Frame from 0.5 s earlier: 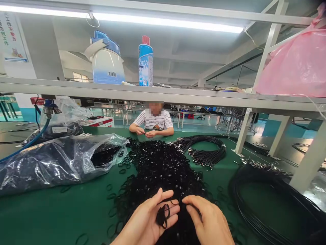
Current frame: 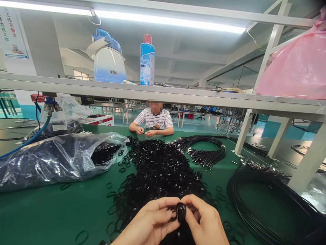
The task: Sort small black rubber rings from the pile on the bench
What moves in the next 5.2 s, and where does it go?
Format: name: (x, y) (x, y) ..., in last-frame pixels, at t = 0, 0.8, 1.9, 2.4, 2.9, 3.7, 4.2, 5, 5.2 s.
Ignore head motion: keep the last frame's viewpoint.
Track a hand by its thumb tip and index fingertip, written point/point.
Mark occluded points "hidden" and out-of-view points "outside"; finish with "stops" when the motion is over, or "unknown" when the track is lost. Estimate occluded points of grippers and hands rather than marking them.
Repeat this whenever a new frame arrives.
small bunch of black rubber rings: (181, 212) (159, 195) (165, 213) (162, 213) (163, 203) (157, 203) (163, 213) (175, 209) (175, 211)
black rubber ring: hidden (184, 212) (175, 209) hidden hidden hidden hidden hidden hidden
left hand: (175, 210)/(180, 199) (165, 189)/(167, 192) (178, 213)/(171, 220) (171, 196)/(174, 201) (175, 209)/(177, 207) (174, 196)/(172, 208) (179, 204)/(173, 218) (180, 207)/(174, 216) (182, 208)/(174, 219)

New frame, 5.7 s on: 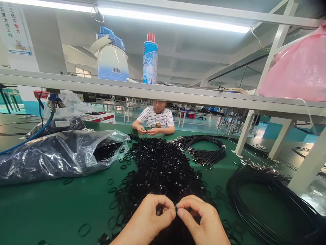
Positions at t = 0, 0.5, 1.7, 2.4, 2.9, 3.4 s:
left hand: (177, 211)/(176, 220) (174, 212)/(177, 222) (170, 213)/(172, 222) (160, 198)/(157, 202) (158, 204)/(158, 206) (170, 202)/(171, 200)

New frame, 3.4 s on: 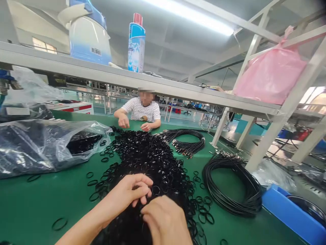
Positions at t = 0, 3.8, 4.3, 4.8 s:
black rubber ring: hidden hidden (167, 196) (160, 195)
left hand: (152, 187)/(153, 186) (152, 191)/(156, 192) (160, 196)/(162, 197) (161, 189)/(159, 196)

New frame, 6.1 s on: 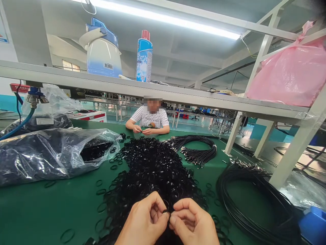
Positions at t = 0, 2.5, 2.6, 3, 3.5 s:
right hand: (171, 217)/(174, 212) (172, 221)/(173, 220) (174, 219)/(175, 218) (178, 215)/(180, 215) (201, 190)/(198, 191)

